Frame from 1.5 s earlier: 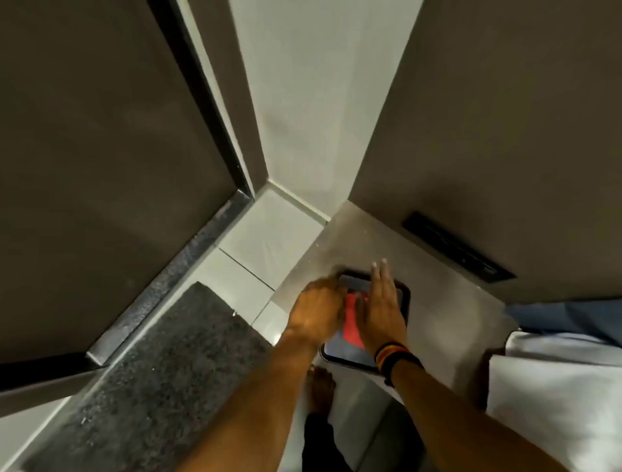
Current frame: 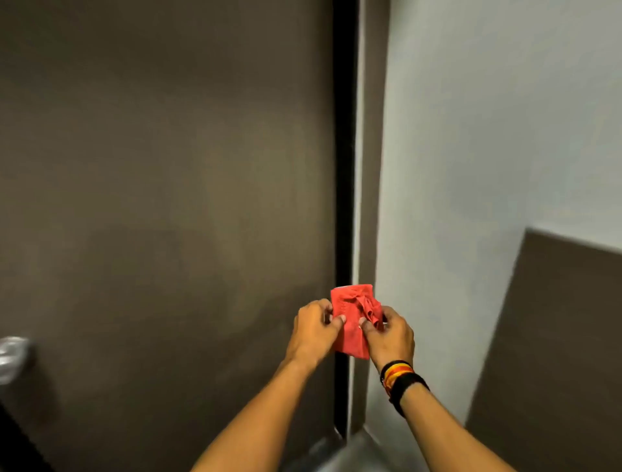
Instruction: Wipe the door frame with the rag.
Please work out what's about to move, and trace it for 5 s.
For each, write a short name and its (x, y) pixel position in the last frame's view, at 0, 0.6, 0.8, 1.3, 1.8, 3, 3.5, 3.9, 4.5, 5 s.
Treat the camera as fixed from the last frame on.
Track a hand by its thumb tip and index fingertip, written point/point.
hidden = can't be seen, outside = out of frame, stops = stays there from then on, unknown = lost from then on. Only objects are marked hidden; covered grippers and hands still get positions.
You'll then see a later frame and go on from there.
red rag: (355, 319) outside outside outside outside outside outside outside outside outside
left hand: (342, 321)/(334, 326) outside outside outside outside outside outside outside outside outside
right hand: (362, 321)/(368, 317) outside outside outside outside outside outside outside outside outside

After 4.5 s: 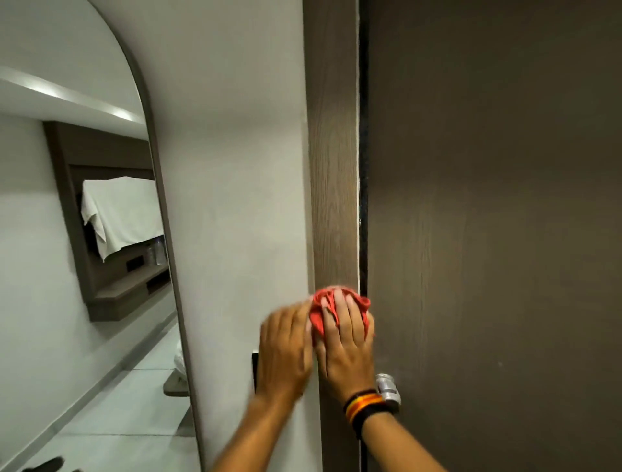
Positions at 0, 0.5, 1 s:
red rag: (340, 309) (376, 408) outside
left hand: (308, 327)/(310, 302) (368, 429)/(367, 413) outside
right hand: (317, 333)/(325, 299) (371, 445)/(380, 384) outside

